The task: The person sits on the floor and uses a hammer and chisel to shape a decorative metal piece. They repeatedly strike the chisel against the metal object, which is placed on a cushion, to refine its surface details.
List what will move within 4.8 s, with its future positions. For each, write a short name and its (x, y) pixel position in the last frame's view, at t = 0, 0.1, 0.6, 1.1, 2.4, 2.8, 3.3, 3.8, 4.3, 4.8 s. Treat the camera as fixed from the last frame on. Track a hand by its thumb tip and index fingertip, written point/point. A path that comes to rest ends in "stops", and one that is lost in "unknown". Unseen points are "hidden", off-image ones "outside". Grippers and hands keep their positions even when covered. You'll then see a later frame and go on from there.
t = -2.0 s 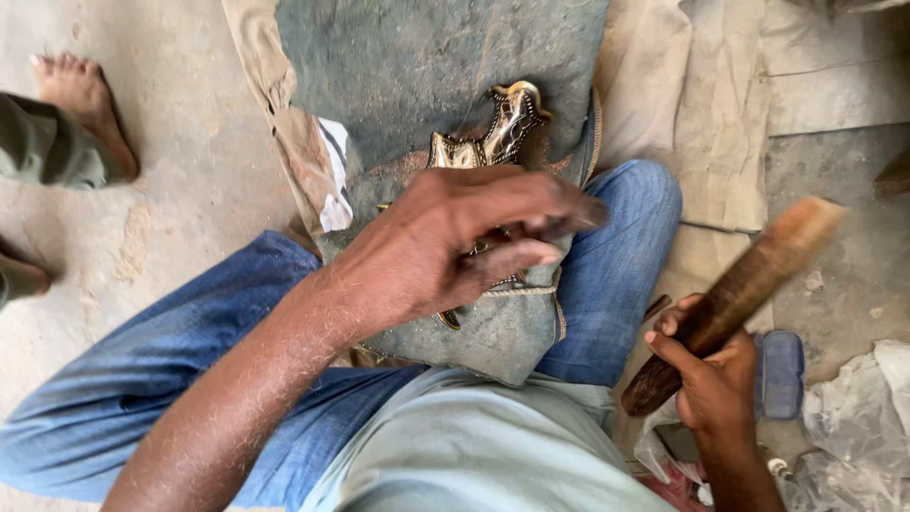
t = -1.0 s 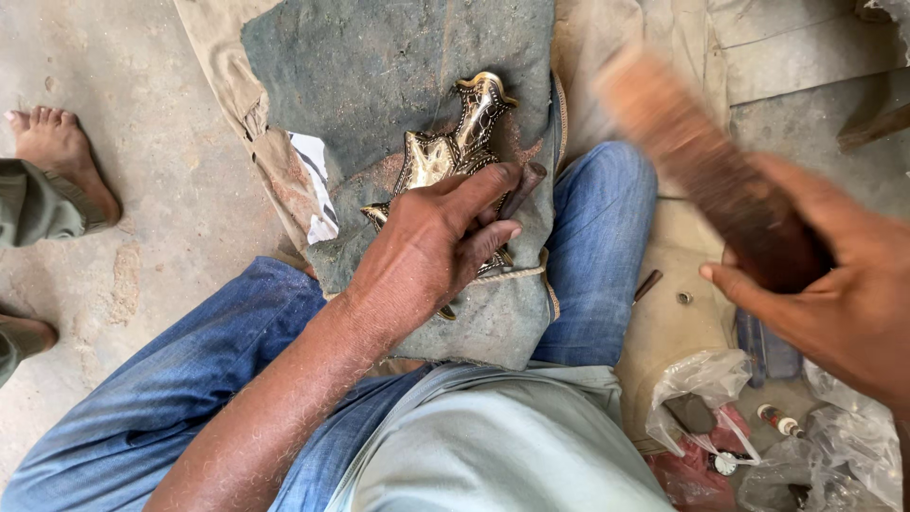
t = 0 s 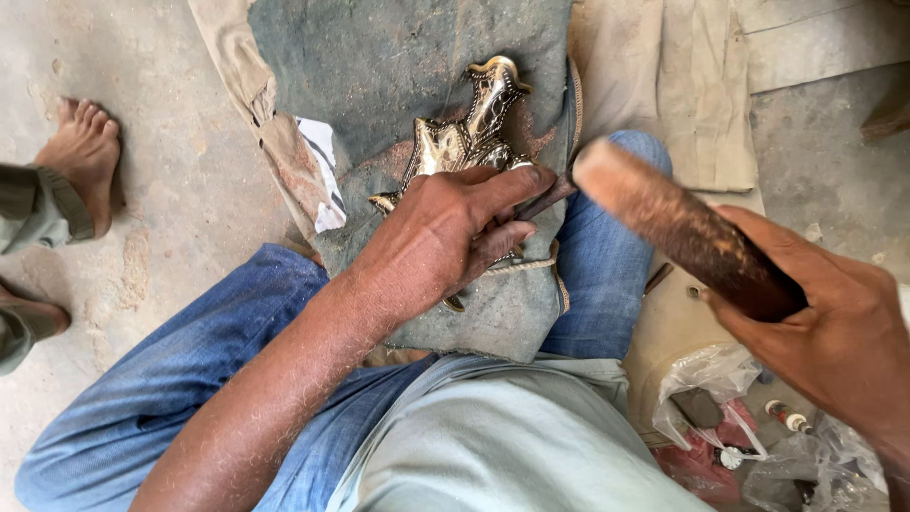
wooden mallet stick: (694, 235) (768, 208) (694, 248) (765, 236) (869, 344) (697, 291) (671, 311) (643, 274) (615, 246) (605, 251)
small metal chisel: (545, 198) (548, 201) (551, 207) (547, 219) (546, 224) (308, 209) (359, 257) (254, 258) (263, 198) (370, 310)
left hand: (533, 236)/(549, 176) (533, 239)/(550, 176) (531, 241)/(559, 185) (528, 248)/(568, 204) (526, 252)/(566, 209) (353, 242)/(336, 206) (353, 285)/(350, 248) (294, 248)/(280, 239) (288, 198)/(275, 201) (395, 299)/(388, 271)
right hand: (711, 304)/(719, 230) (708, 298)/(736, 255) (704, 314)/(726, 246) (700, 305)/(728, 269) (769, 312)/(888, 261) (640, 310)/(664, 293) (634, 325)/(650, 309) (618, 287)/(636, 260) (581, 266)/(589, 231) (576, 264)/(583, 241)

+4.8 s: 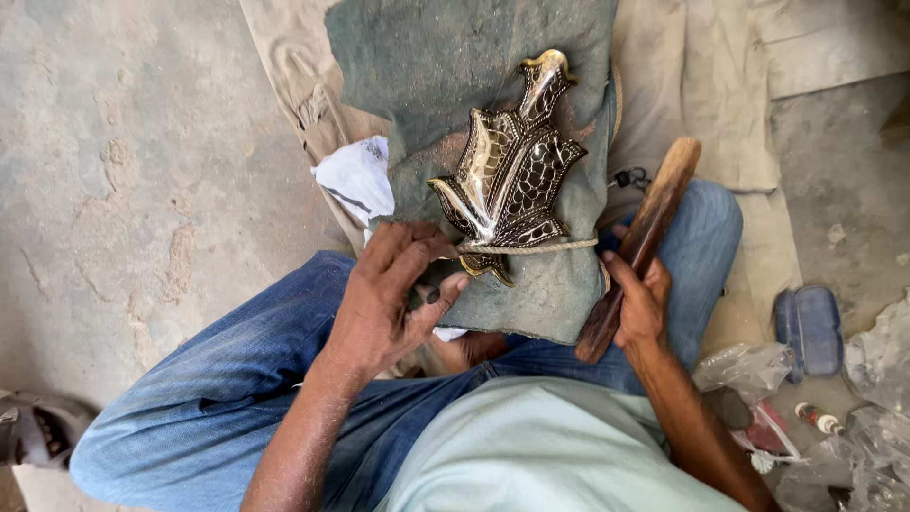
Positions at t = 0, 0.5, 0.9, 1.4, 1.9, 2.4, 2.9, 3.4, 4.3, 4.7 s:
wooden mallet stick: (640, 247) (632, 246) (637, 242) (634, 246) (735, 229) outside (750, 103) (728, 140) (725, 133) (722, 123)
small metal chisel: (427, 292) (451, 286) (465, 283) (478, 244) (493, 200) (520, 137) (551, 138) (556, 143) (564, 139) (560, 146)
engraved leaf-shaped brass piece: (509, 174) (509, 174) (514, 160) (519, 162) (532, 132) stops
left hand: (450, 282)/(445, 253) (437, 293)/(463, 239) (466, 286)/(495, 247) (465, 268)/(488, 232) (495, 216)/(507, 180) (536, 185)/(533, 123) (545, 178)/(544, 116) (558, 179)/(554, 120) stops
right hand: (610, 260)/(616, 237) (604, 254)/(612, 236) (605, 252)/(612, 235) (604, 256)/(610, 242) (709, 264)/(730, 211) (763, 280)/(788, 223) (837, 170)/(837, 94) (826, 176)/(807, 117) (800, 164)/(793, 109) (799, 183)/(794, 127)

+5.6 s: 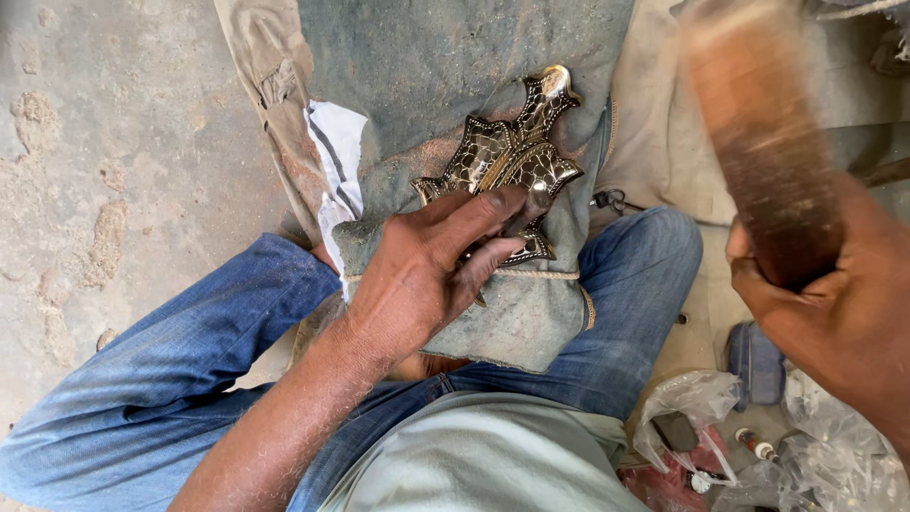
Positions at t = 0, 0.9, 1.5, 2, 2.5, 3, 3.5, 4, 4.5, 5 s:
wooden mallet stick: (765, 154) (695, 212) (686, 230) (664, 252) (741, 214) (660, 250) (766, 239) (778, 238) (849, 242) (664, 277)
small metal chisel: (528, 210) (527, 221) (520, 227) (513, 240) (520, 237) (509, 244) (513, 241) (519, 241) (514, 245) (303, 209)
left hand: (522, 250)/(525, 190) (516, 255)/(519, 205) (515, 261)/(515, 214) (516, 262)/(519, 219) (516, 264)/(516, 223) (510, 262)/(511, 225) (510, 264)/(509, 231) (509, 266)/(509, 230) (505, 262)/(508, 233) (337, 210)/(310, 210)
right hand: (749, 271)/(754, 211) (748, 281)/(737, 226) (757, 296)/(755, 229) (751, 295)/(767, 226) (758, 286)/(765, 219) (745, 285)/(755, 238) (756, 290)/(781, 230) (737, 271)/(781, 224) (747, 275)/(765, 232) (616, 323)/(630, 283)

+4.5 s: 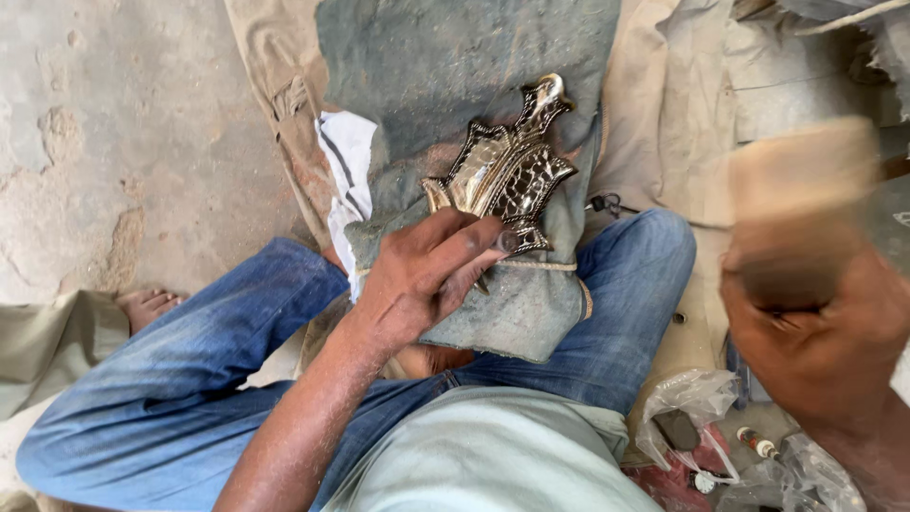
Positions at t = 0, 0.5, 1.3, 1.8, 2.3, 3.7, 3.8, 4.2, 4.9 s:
wooden mallet stick: (796, 220) (648, 276) (748, 212) (797, 197) (710, 198) (654, 149) (658, 168) (658, 167) (619, 230)
small metal chisel: (505, 242) (307, 219) (498, 200) (529, 191) (500, 211) hidden hidden (438, 263) (461, 190)
left hand: (497, 259)/(499, 230) (339, 219)/(314, 220) (512, 239)/(504, 190) (525, 228)/(520, 179) (511, 227)/(500, 189) (557, 199)/(557, 178) (492, 178)/(480, 165) (459, 278)/(458, 237) (460, 230)/(446, 198)
right hand: (715, 258)/(725, 216) (606, 323)/(617, 284) (681, 281)/(710, 237) (802, 276)/(818, 219) (764, 262)/(783, 175) (599, 216)/(624, 164) (603, 236)/(630, 182) (593, 224)/(624, 179) (578, 188)/(584, 165)

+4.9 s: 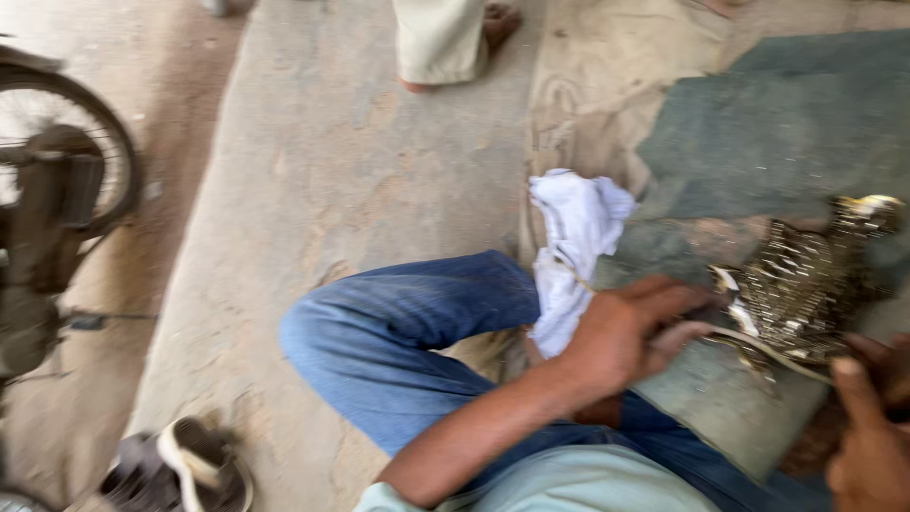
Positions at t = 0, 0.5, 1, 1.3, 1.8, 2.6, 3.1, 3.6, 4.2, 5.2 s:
wooden mallet stick: (839, 420) outside outside outside outside outside outside outside outside outside
small metal chisel: (740, 307) (782, 269) (799, 254) (800, 253) (802, 255) (802, 252) (793, 255) (795, 256) (790, 254) (766, 259)
left hand: (698, 335)/(701, 299) (777, 308)/(791, 264) (797, 298)/(790, 257) (795, 298)/(793, 254) (793, 299)/(803, 241) (789, 300)/(801, 240) (791, 301)/(801, 241) (794, 300)/(803, 244) (791, 298)/(798, 238) (782, 297)/(752, 274)
right hand: (811, 352)/(829, 333) outside outside outside outside outside outside outside outside outside

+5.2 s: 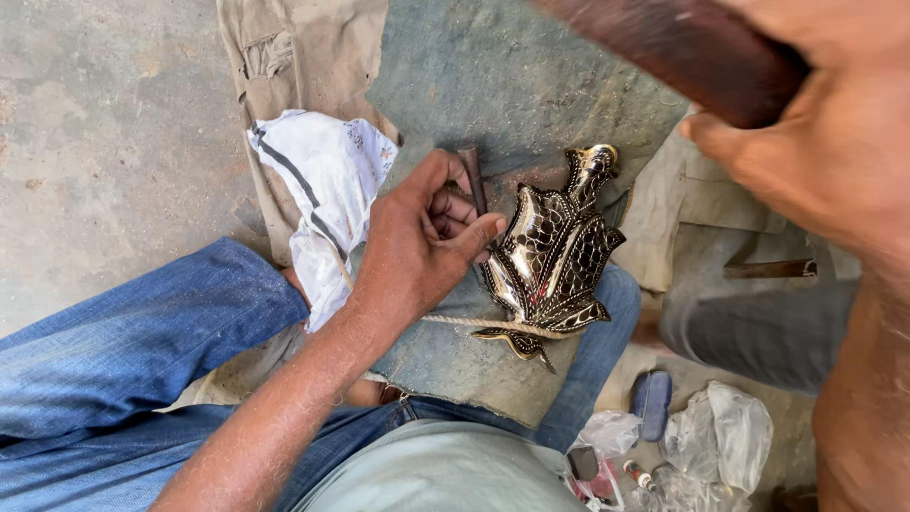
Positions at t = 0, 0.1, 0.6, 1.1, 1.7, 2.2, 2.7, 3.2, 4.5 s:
wooden mallet stick: (668, 43) (572, 55) (593, 40) (712, 41) (566, 66) (735, 42) (800, 207) (827, 328) (765, 343)
small metal chisel: (476, 185) (478, 182) (483, 187) (484, 183) (472, 193) (475, 196) (529, 212) (562, 277) (577, 307)
left hand: (496, 221)/(468, 204) (498, 222)/(472, 200) (501, 228)/(483, 200) (499, 228)/(486, 197) (497, 228)/(471, 209) (495, 236)/(477, 212) (525, 271)/(537, 226) (552, 310)/(583, 259) (551, 325)/(593, 282)
right hand: (692, 122)/(687, 42) (677, 130)/(639, 52) (661, 138)/(608, 61) (665, 135)/(657, 57) (692, 125)/(648, 54) (696, 165)/(658, 85) (731, 267)/(760, 232) (710, 413)/(742, 355) (742, 413)/(765, 367)

